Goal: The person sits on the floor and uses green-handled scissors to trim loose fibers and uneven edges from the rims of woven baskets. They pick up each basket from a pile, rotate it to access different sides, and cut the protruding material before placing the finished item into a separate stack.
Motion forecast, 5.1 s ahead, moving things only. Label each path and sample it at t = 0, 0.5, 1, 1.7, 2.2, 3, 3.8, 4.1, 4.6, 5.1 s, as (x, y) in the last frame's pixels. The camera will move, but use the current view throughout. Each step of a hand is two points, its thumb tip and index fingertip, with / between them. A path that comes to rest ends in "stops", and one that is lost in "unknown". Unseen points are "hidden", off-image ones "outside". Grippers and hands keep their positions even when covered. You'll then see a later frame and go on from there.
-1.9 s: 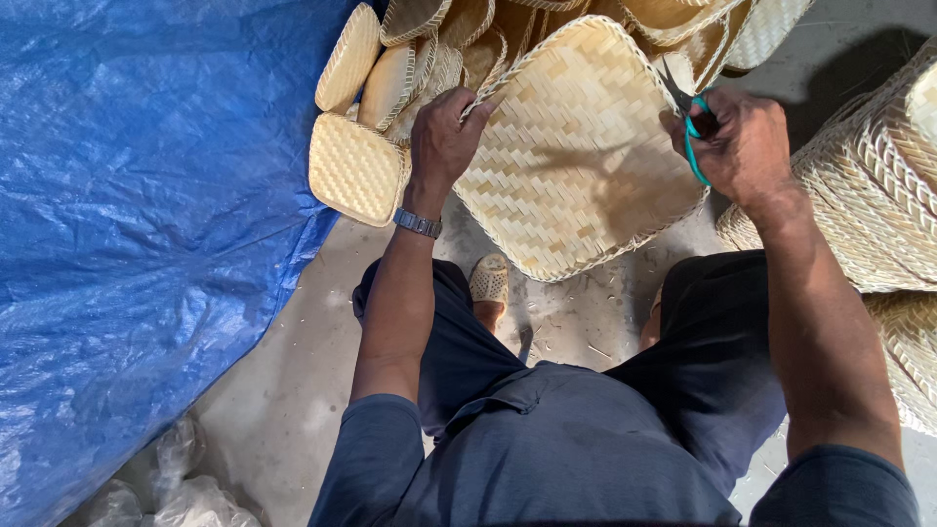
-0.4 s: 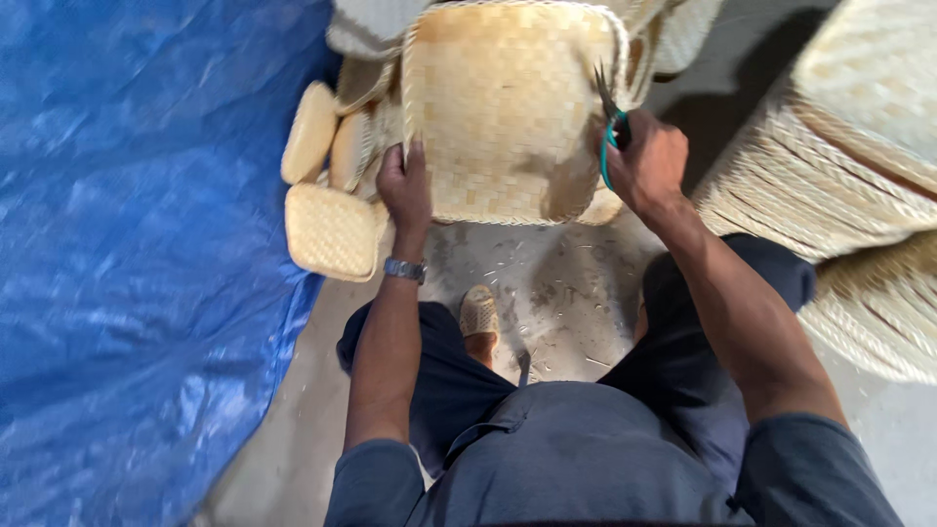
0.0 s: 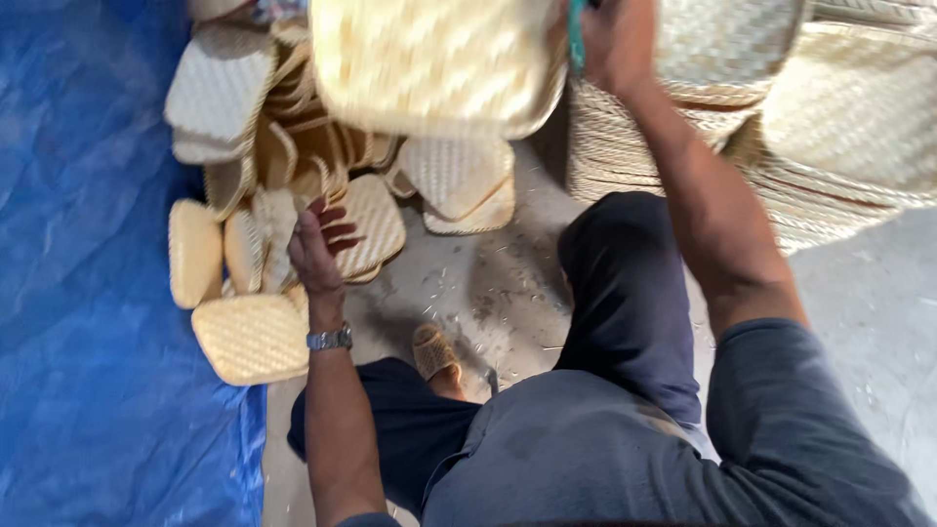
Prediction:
green-handled scissors: (577, 26) (808, 85) outside outside outside (548, 234) (551, 228) (521, 155) (470, 124) (409, 160)
square woven bamboo basket: (436, 44) outside (901, 112) (866, 108) (862, 94) hidden hidden hidden hidden hidden
square woven bamboo basket: (455, 170) (455, 170) (455, 170) (455, 170) (455, 170) (455, 170) (439, 165) (416, 136) (359, 170) (382, 275)
left hand: (302, 218)/(324, 201) (333, 213)/(338, 207) (364, 231)/(361, 225) (390, 258)/(381, 251) (425, 246)/(413, 238) (429, 217)/(409, 219) (440, 202)/(439, 212) (426, 208)/(419, 205) (379, 242)/(320, 203) (250, 254)/(278, 244)
right hand: (569, 30)/(589, 34) outside outside outside (882, 144)/(902, 145) (550, 254)/(565, 223) (544, 239)/(564, 217) (492, 161)/(527, 165) (448, 140)/(458, 138) (394, 182)/(397, 176)

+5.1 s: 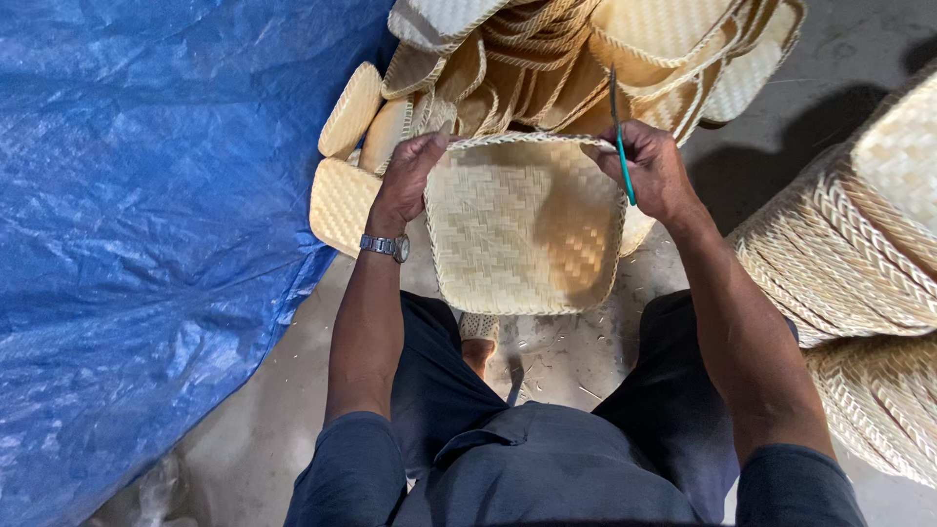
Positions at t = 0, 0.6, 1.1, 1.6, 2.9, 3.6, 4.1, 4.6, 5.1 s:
green-handled scissors: (621, 143) (596, 150) (662, 113) (655, 121) (575, 165) (691, 118) (687, 114) (656, 133) (554, 192)
square woven bamboo basket: (524, 222) (482, 101) (522, 94) (446, 81) (548, 120) (513, 97) (540, 128) (502, 111) (516, 102)
left hand: (441, 135)/(462, 141) (347, 118)/(367, 96) (396, 118)/(420, 89) (358, 118)/(355, 95) (474, 159)/(472, 140) (412, 121)/(419, 99) (412, 110)/(377, 77) (410, 111)/(418, 106) (429, 122)/(431, 112)
right hand: (595, 153)/(599, 150) (577, 144)/(574, 151) (623, 123)/(635, 124) (629, 117)/(627, 122) (558, 148)/(562, 180) (659, 112)/(662, 121) (649, 118)/(663, 126) (631, 128)/(657, 134) (551, 188)/(571, 189)

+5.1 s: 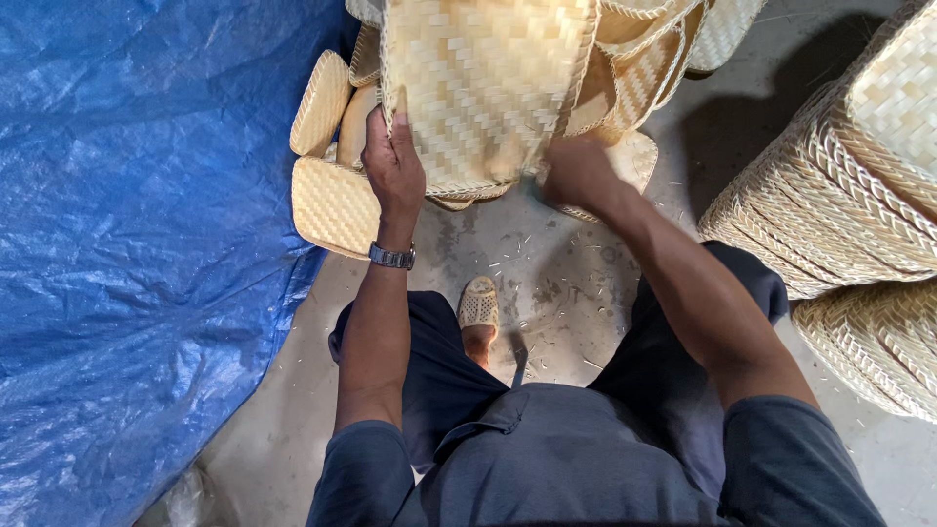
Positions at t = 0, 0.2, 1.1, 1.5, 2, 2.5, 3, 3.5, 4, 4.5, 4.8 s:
green-handled scissors: (539, 173) (557, 125) (540, 173) (635, 85) (638, 94) (643, 81) (629, 84) (649, 79) (641, 89) (625, 91) (626, 95)
square woven bamboo basket: (488, 82) (482, 85) (465, 67) (455, 59) (511, 95) (510, 108) (501, 113) (518, 103) (519, 115) (533, 125) (509, 144)
left hand: (397, 114)/(399, 103) (394, 116)/(393, 102) (383, 109)/(382, 90) (363, 103)/(371, 84) (402, 86)/(402, 109) (431, 111)/(411, 74) (408, 99)/(406, 87) (437, 114)/(433, 76) (513, 151)/(476, 90) (501, 143)/(472, 91) (430, 113)/(427, 109)
right hand: (536, 169)/(556, 168) (538, 134)/(565, 152) (551, 173)/(560, 165) (605, 85)/(635, 99) (596, 97)/(619, 112) (598, 88)/(615, 99) (590, 88)/(611, 105) (607, 81)/(625, 99) (603, 84)/(621, 101) (600, 98)/(610, 107) (614, 101)/(617, 91)

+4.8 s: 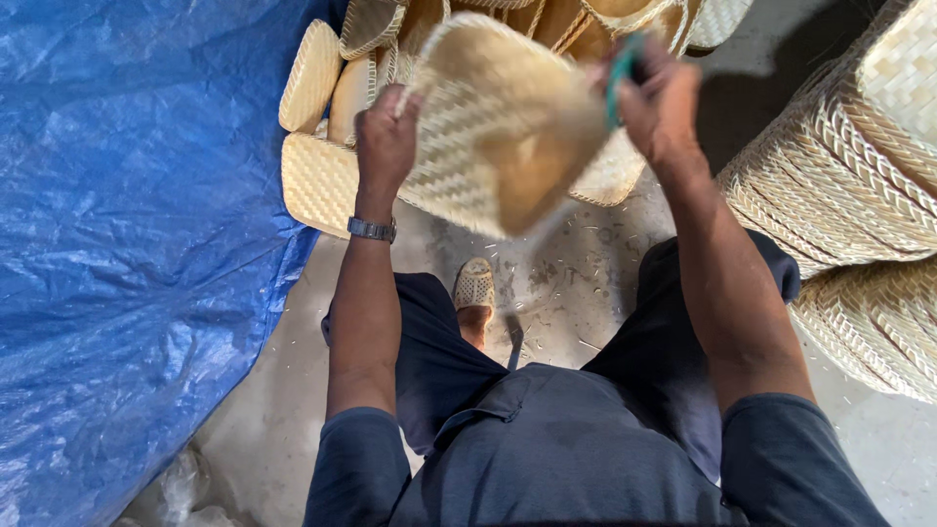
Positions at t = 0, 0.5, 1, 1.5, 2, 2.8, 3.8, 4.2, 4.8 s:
green-handled scissors: (621, 73) (621, 85) (650, 47) (614, 58) (611, 67) (584, 106) (562, 109) (605, 94) (614, 66)
square woven bamboo basket: (501, 126) (517, 102) (424, 49) (444, 59) (488, 80) (490, 103) (497, 127) (511, 130) (456, 45)
left hand: (418, 95)/(415, 90) (483, 149)/(488, 124) (356, 89)/(342, 71) (373, 92)/(362, 74) (429, 95)/(382, 60) (484, 52)/(464, 14) (452, 75)/(440, 44) (402, 95)/(389, 58) (340, 86)/(336, 63)
right hand: (608, 79)/(612, 68) (621, 64)/(586, 69) (621, 44)/(625, 59) (583, 74)/(618, 83) (575, 65)/(595, 91) (565, 105)/(581, 115) (553, 104)/(569, 115) (585, 96)/(612, 107) (589, 67)/(580, 75)

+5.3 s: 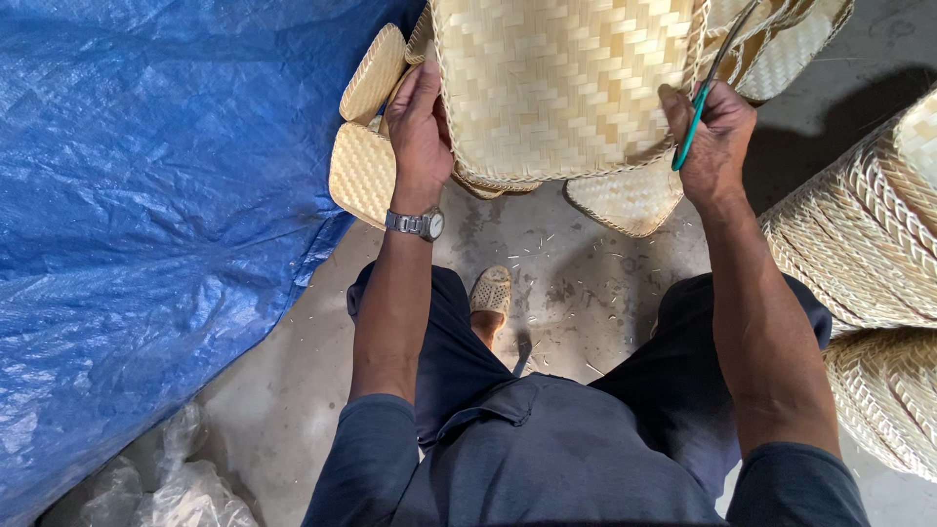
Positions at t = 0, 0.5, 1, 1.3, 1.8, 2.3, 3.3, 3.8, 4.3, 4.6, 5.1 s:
green-handled scissors: (703, 95) (697, 99) (689, 98) (707, 92) (704, 92) (713, 89) (703, 100) (703, 104) (698, 104) (675, 115) (489, 132)
square woven bamboo basket: (565, 62) (555, 66) (546, 71) (564, 68) (560, 76) (571, 66) (554, 67) (548, 72) (536, 89) (513, 72) (533, 67)
left hand: (422, 66)/(439, 54) (421, 68)/(438, 56) (411, 72)/(420, 48) (410, 68)/(415, 45) (413, 63)/(416, 38) (435, 76)/(425, 45) (445, 67)/(422, 50) (448, 73)/(429, 75) (387, 48)/(400, 22) (376, 59)/(389, 47) (401, 67)/(413, 51)
right hand: (667, 92)/(672, 110) (663, 95)/(676, 121) (657, 101)/(673, 126) (669, 92)/(678, 113) (669, 98)/(668, 91) (677, 89)/(689, 118) (674, 100)/(682, 109) (678, 105)/(681, 113) (669, 102)/(687, 127) (637, 117)/(675, 106) (504, 146)/(519, 138)

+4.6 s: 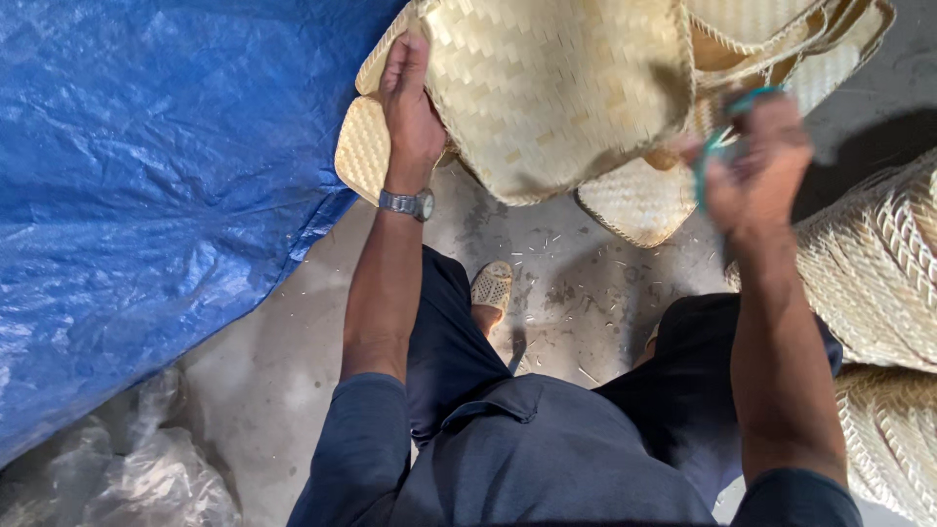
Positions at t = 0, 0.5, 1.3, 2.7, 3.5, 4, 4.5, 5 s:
green-handled scissors: (720, 135) (520, 131) (516, 128) (655, 51) (712, 48) (693, 63) (701, 71) (668, 91)
square woven bamboo basket: (553, 73) (574, 70) (585, 73) (525, 41) (543, 40) (535, 25) (551, 34) (529, 56)
left hand: (415, 43)/(430, 32) (439, 55)/(453, 40) (454, 52)/(466, 33) (499, 71)/(385, 6) (431, 54)/(445, 36) (432, 69)/(442, 48) (560, 100)/(540, 46) (523, 80)/(515, 47)
right hand: (681, 133)/(721, 126) (533, 148)/(550, 141) (532, 138)/(550, 135) (631, 59)/(639, 60) (680, 36)/(681, 51) (653, 60)/(647, 61) (660, 68)/(661, 74) (626, 90)/(643, 100)

